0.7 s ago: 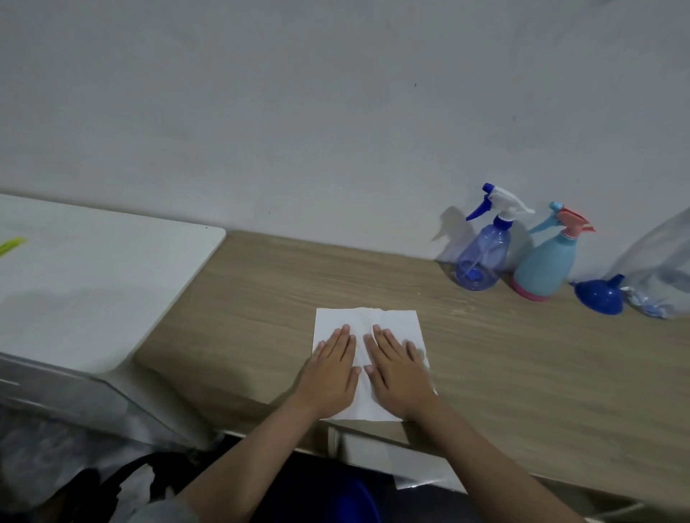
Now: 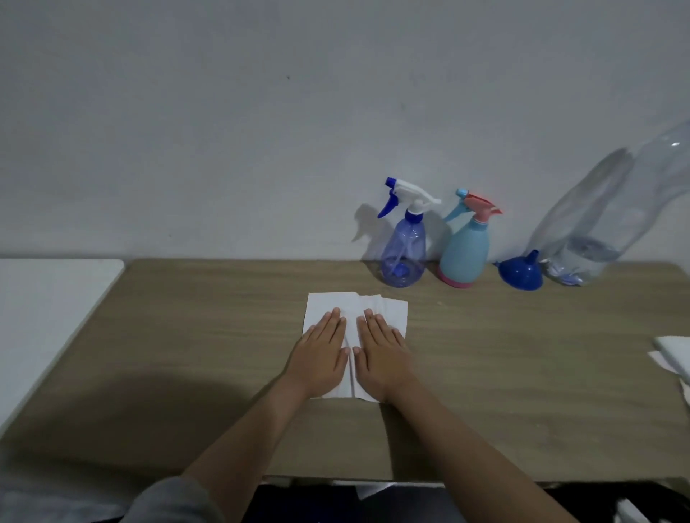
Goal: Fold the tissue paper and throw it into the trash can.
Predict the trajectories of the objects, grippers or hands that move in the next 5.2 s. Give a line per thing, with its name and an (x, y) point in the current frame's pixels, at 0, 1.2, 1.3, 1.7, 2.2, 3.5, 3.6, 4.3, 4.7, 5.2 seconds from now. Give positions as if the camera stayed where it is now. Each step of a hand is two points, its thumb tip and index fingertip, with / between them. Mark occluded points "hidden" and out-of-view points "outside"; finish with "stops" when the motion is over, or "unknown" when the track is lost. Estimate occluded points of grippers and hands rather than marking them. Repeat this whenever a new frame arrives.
white tissue sheet: (354, 345) (574, 402) (578, 390) (535, 353) (419, 355) (487, 395) (508, 386) (579, 373) (604, 403) (666, 512)
left hand: (347, 345)/(344, 313) (579, 405)/(558, 362) (585, 395)/(561, 353) (531, 352)/(518, 320) (416, 360)/(398, 325) (491, 398)/(476, 356) (515, 388)/(497, 349) (582, 368)/(570, 338) (598, 400)/(610, 380) outside
right hand: (357, 344)/(362, 312) (592, 407)/(577, 365) (593, 395)/(577, 356) (550, 354)/(536, 321) (427, 357)/(419, 323) (508, 404)/(494, 374) (533, 395)/(517, 362) (611, 387)/(590, 349) (635, 432)/(618, 419) outside

